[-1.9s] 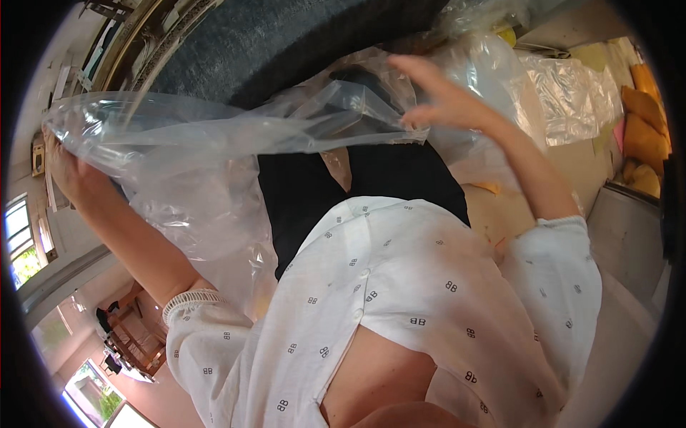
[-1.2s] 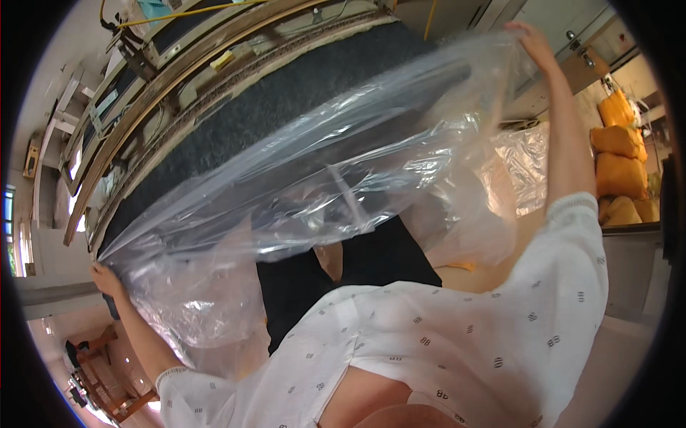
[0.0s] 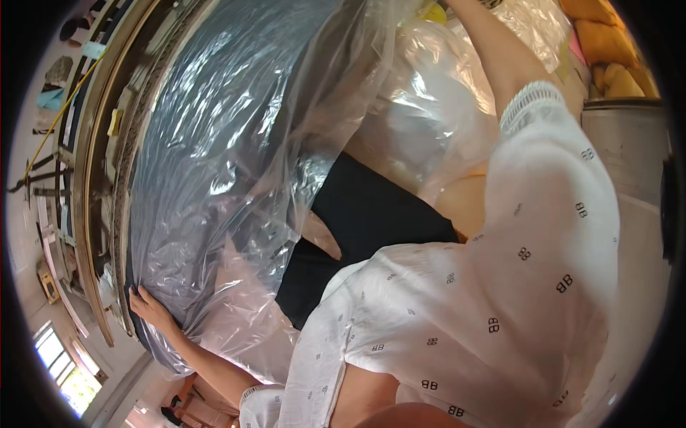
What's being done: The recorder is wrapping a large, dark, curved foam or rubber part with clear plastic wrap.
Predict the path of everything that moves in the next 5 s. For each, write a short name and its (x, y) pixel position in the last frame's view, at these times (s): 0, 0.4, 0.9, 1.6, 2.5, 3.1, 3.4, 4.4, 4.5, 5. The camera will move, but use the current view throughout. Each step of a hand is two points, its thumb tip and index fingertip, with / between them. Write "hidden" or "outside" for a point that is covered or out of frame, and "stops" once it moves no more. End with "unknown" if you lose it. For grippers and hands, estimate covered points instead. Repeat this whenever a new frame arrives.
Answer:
clear plastic sheet: (252, 150) (244, 151) (238, 151) (230, 162) (188, 317) stops
clear plastic sheet: (429, 102) (429, 102) (429, 102) (448, 110) (526, 145) (325, 196) (219, 317) (232, 295) (228, 300) (232, 315)
right hand: outside (409, 83)/(419, 87) (469, 103)/(463, 102) (421, 103)/(430, 107) (410, 196)/(406, 181) (489, 215)/(468, 193) (321, 424)/(306, 407) (186, 283)/(150, 286) (178, 282)/(140, 287) (193, 210)/(198, 211)

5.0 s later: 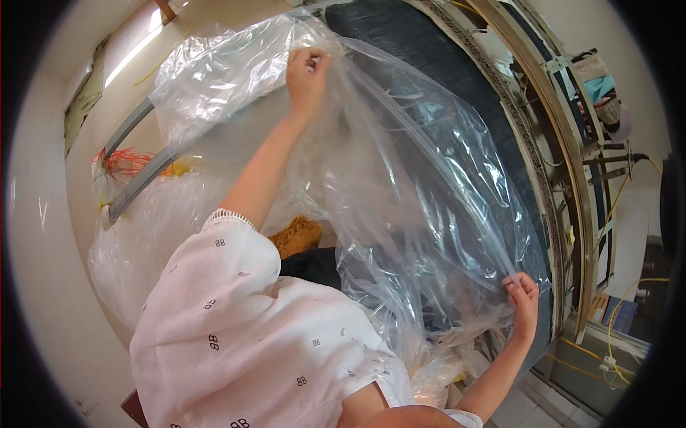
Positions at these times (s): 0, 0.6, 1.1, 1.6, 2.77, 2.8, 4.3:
clear plastic sheet: (461, 193) (461, 193) (479, 222) (470, 235) (502, 316) (510, 307) (449, 211)
clear plastic sheet: (397, 203) (388, 199) (400, 244) (465, 277) (442, 270) (452, 264) (443, 221)
left hand: (332, 58)/(326, 56) (333, 32)/(335, 31) outside outside outside outside outside
right hand: (510, 286)/(505, 285) (515, 303)/(514, 302) (439, 376)/(436, 374) (549, 364)/(557, 363) (541, 327)/(541, 324) (552, 329)/(552, 326) (561, 339)/(558, 341)

